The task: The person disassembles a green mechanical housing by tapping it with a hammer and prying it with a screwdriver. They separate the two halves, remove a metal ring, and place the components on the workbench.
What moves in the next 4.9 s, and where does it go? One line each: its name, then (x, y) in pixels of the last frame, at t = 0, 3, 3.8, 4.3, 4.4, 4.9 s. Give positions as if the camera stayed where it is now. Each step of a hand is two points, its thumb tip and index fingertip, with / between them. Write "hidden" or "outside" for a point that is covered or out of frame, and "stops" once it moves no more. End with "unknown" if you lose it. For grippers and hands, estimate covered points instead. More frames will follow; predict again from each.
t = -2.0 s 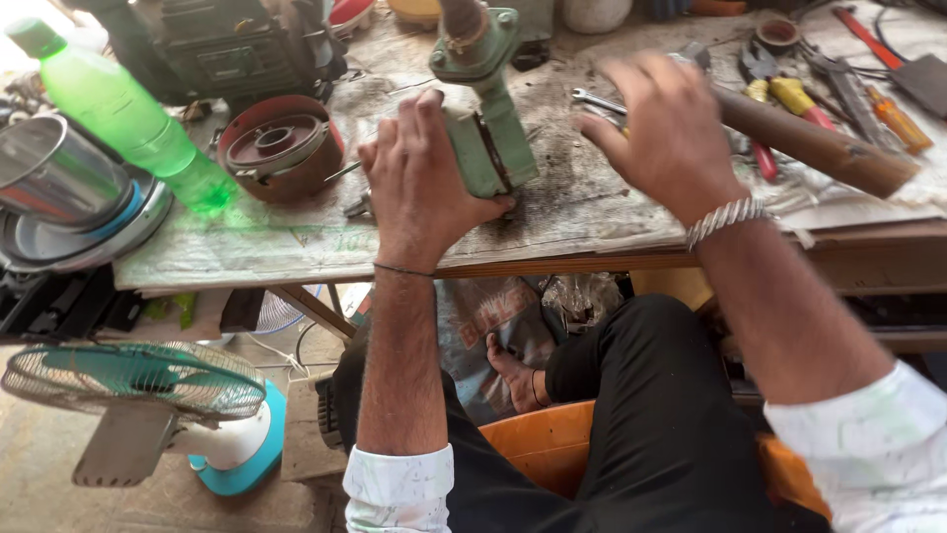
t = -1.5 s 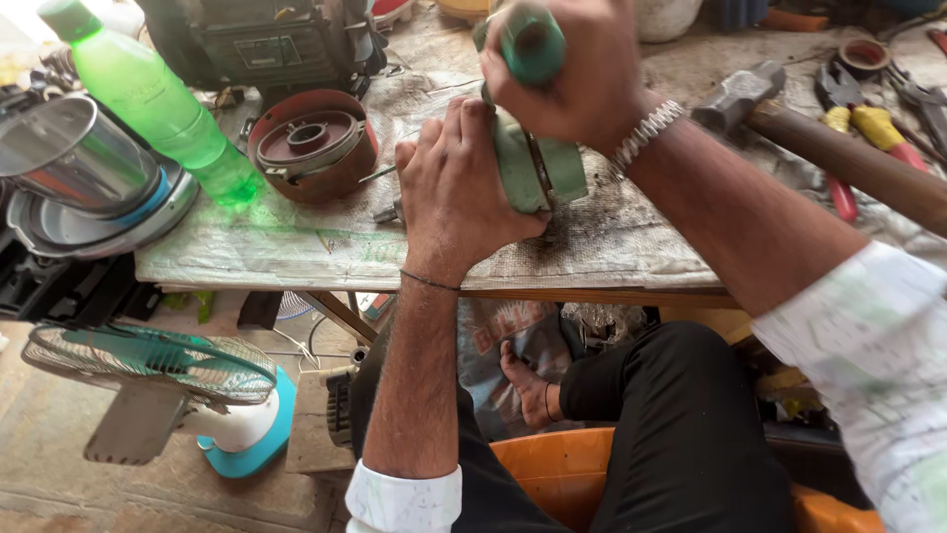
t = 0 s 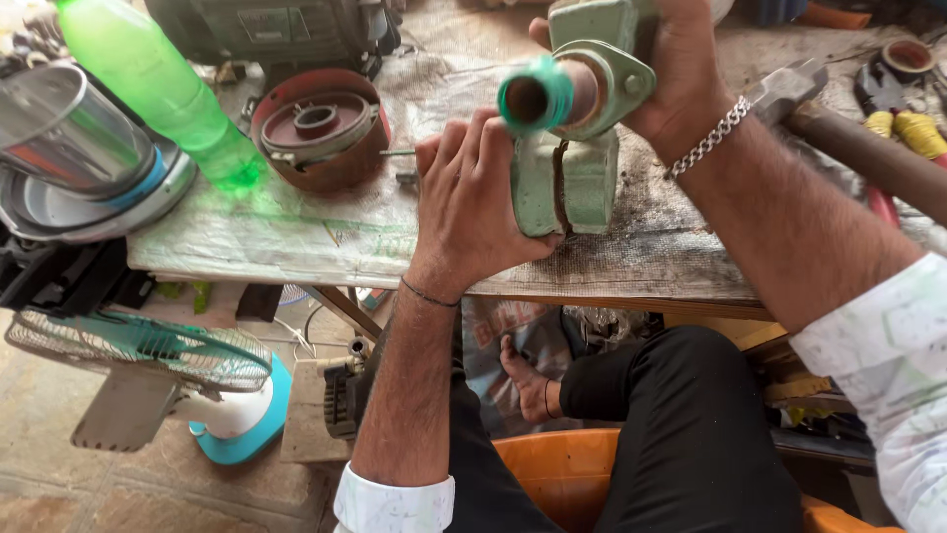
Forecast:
green pump casing with pipes: (589, 96) (578, 111) (746, 134) (703, 140) (702, 138) (703, 197)
rotor shaft with green end cover and impeller: (518, 185) (528, 194) (558, 119) (529, 149) (523, 141) (535, 209)
left hand: (549, 230)/(514, 130) (556, 231)/(520, 74) (527, 127)/(535, 98) (602, 149)/(583, 117) (569, 136)/(563, 119) (569, 172)/(552, 127)

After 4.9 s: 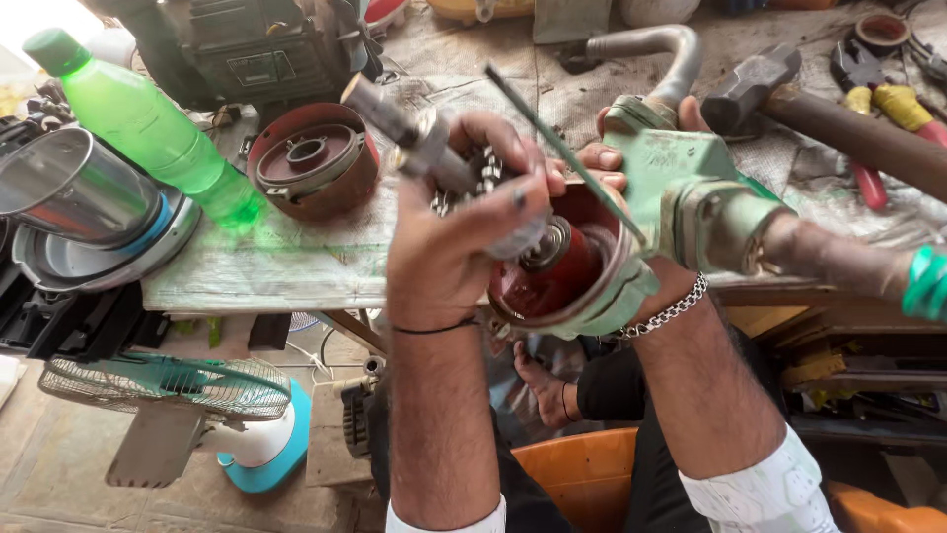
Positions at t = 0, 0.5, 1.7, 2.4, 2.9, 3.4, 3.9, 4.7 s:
green pump casing with pipes: (678, 192) (678, 204) (699, 227) outside outside outside outside outside
rotor shaft with green end cover and impeller: (511, 222) (505, 223) (559, 314) (620, 126) outside outside outside outside
left hand: (536, 186)/(520, 144) (486, 137)/(471, 130) (489, 249)/(496, 254) (517, 100)/(525, 71) outside outside outside outside
right hand: (699, 116)/(615, 120) (795, 115)/(685, 106) (608, 381)/(649, 277) (811, 178)/(774, 33) outside outside outside outside

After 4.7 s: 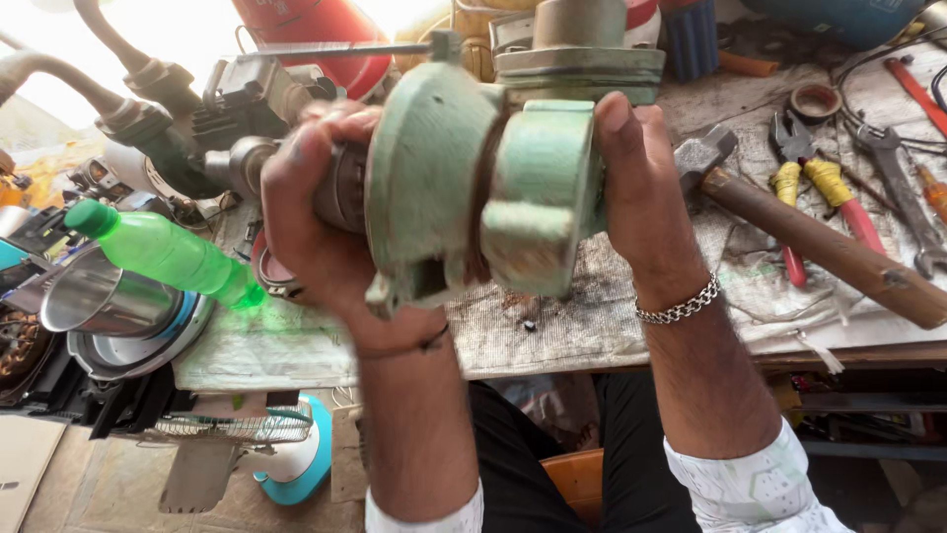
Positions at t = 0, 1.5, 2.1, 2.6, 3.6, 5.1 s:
green pump casing with pipes: (559, 133) (564, 169) (587, 159) (570, 151) (548, 160) (719, 182)
rotor shaft with green end cover and impeller: (388, 185) (375, 211) (414, 214) (389, 195) (376, 208) (518, 231)
left hand: (298, 134)/(321, 120) (283, 224)/(289, 144) (306, 198)/(335, 174) (264, 150)/(313, 66) (278, 151)/(316, 163) (423, 258)/(460, 178)
right hand: (618, 114)/(554, 123) (636, 151)/(587, 138) (657, 119)/(600, 129) (644, 117)/(579, 122) (603, 163)/(545, 129) (780, 147)/(642, 138)

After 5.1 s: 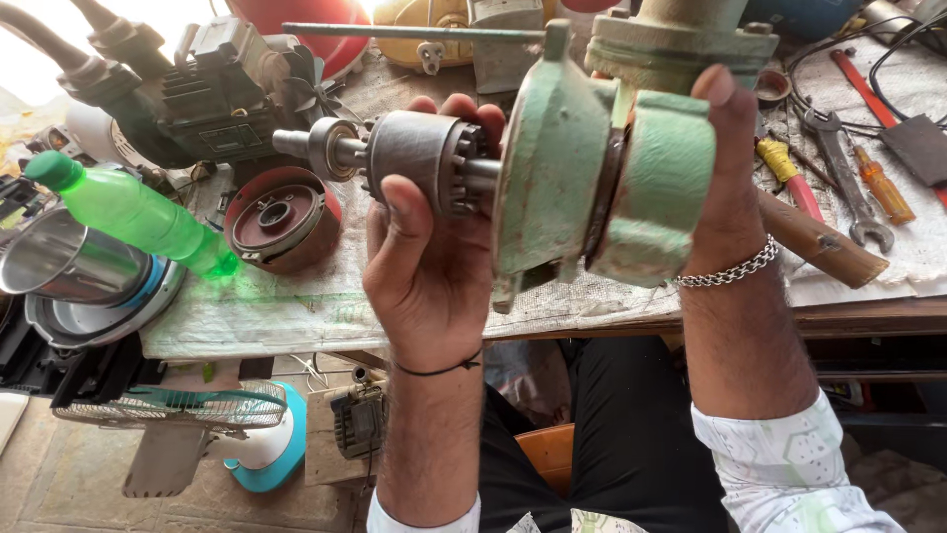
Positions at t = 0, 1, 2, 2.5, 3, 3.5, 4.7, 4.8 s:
green pump casing with pipes: (663, 126) (600, 174) (612, 228) (524, 262) (552, 237) (566, 252) (526, 195) (526, 195)
rotor shaft with green end cover and impeller: (481, 170) (420, 214) (464, 251) (421, 247) (445, 260) (450, 260) (446, 246) (452, 244)
hammer with wooden handle: (792, 227) (792, 227) (792, 227) (792, 227) (792, 227) (792, 227) (769, 167) (783, 133)
left hand: (389, 188)/(427, 121) (345, 177)/(368, 148) (415, 200)/(412, 174) (380, 248)/(424, 231) (482, 348)/(470, 230) (375, 260)/(443, 208) (479, 232)/(446, 207) (484, 230)/(453, 205)
right hand: (717, 97)/(601, 95) (589, 192)/(597, 72) (598, 245)/(654, 130) (493, 307)/(521, 201) (532, 267)/(553, 167) (541, 274)/(577, 205) (730, 176)/(747, 174) (755, 148)/(755, 141)

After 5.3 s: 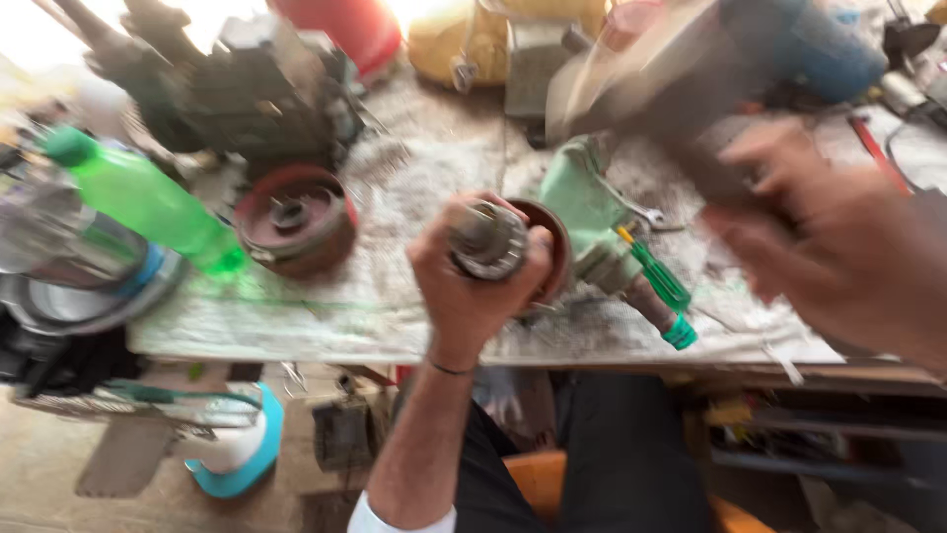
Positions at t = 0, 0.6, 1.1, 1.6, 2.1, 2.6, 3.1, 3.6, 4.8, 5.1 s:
green pump casing with pipes: (584, 212) (584, 212) (584, 212) (584, 212) (564, 236) (625, 208) (665, 205) stops
rotor shaft with green end cover and impeller: (500, 247) (484, 247) (325, 161) (442, 238) (435, 246) (443, 264) (460, 258) (442, 239) (478, 257) (498, 271)
hammer with wooden handle: (718, 170) (884, 158) outside (788, 202) (801, 202) stops
left hand: (545, 231)/(508, 201) (517, 235)/(497, 213) (223, 116)/(225, 100) (389, 204)/(406, 206) (382, 209)/(407, 208) (372, 211)/(408, 218) (408, 212)/(420, 222) (384, 194)/(439, 184) (409, 223)/(444, 226) (447, 227)/(457, 235)
right hand: (701, 204)/(715, 182) (697, 196)/(713, 194) (839, 87)/(845, 77) (736, 215)/(778, 178) (545, 307)/(598, 192) (621, 268)/(661, 175) (703, 249)/(738, 207) (520, 288)/(528, 253) (621, 261)/(602, 218) (560, 320)/(591, 268)

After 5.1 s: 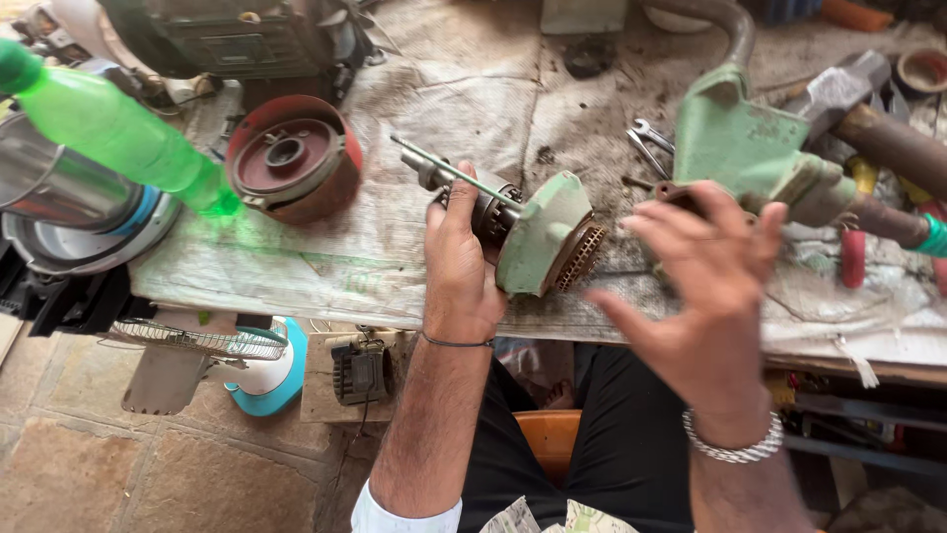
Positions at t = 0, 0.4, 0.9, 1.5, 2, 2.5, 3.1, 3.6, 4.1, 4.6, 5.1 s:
green pump casing with pipes: (737, 151) (737, 151) (756, 152) (781, 148) stops
rotor shaft with green end cover and impeller: (521, 227) (534, 236) (529, 209) (542, 207) (558, 215) (560, 217) stops
left hand: (464, 172)/(475, 181) (544, 181)/(490, 173) (506, 211)/(465, 147) (576, 262)/(563, 164) (590, 283)/(615, 220) (592, 290)/(611, 226) (575, 285)/(620, 216) (591, 282)/(612, 223) stops
right hand: (588, 291)/(632, 230) (637, 291)/(784, 192) (686, 251)/(813, 154) (621, 283)/(657, 228) (584, 289)/(633, 233) (585, 292)/(626, 237) (589, 289)/(630, 239) (607, 277)/(634, 235) (628, 236)/(627, 213) stops

